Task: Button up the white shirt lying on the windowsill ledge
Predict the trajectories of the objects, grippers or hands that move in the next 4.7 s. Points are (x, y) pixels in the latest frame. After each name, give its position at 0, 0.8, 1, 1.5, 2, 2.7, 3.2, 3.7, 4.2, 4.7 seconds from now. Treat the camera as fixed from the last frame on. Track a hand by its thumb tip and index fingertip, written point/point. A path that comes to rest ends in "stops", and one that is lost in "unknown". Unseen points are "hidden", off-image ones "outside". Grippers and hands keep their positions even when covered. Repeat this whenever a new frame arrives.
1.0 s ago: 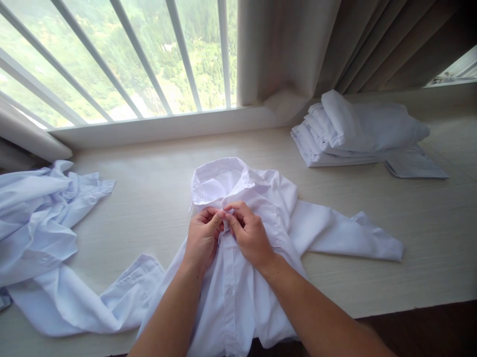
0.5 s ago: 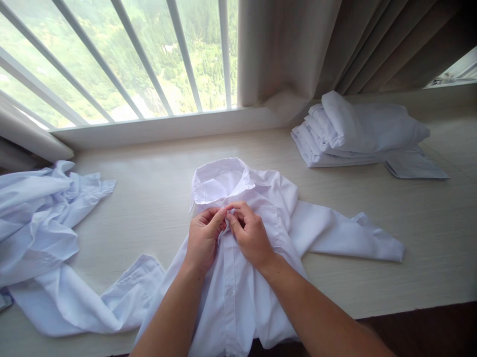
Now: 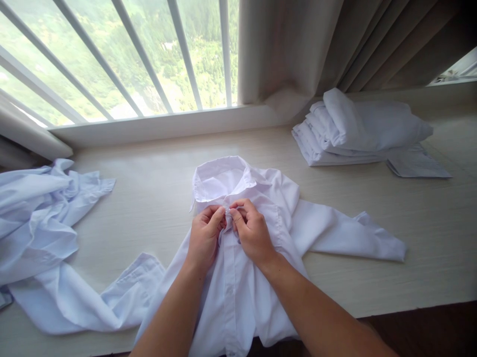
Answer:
white collared button-up shirt: (236, 259) (235, 260) (235, 259) (233, 263) (231, 265) (231, 266) (230, 267) (232, 266) (234, 269) (237, 266)
left hand: (225, 208)/(227, 213) (205, 206)/(204, 212) (190, 206)/(178, 198) (189, 205)/(191, 195) (187, 207)/(189, 211) (211, 209)/(214, 213) (167, 195)/(169, 204) (217, 206)/(216, 211) (226, 210)/(225, 216) (226, 212)/(228, 216)
right hand: (232, 209)/(230, 210) (252, 198)/(258, 186) (254, 197)/(260, 176) (254, 198)/(250, 180) (261, 193)/(256, 190) (236, 214)/(231, 216) (257, 196)/(257, 193) (239, 215)/(228, 216) (223, 233)/(220, 238) (230, 214)/(235, 214)

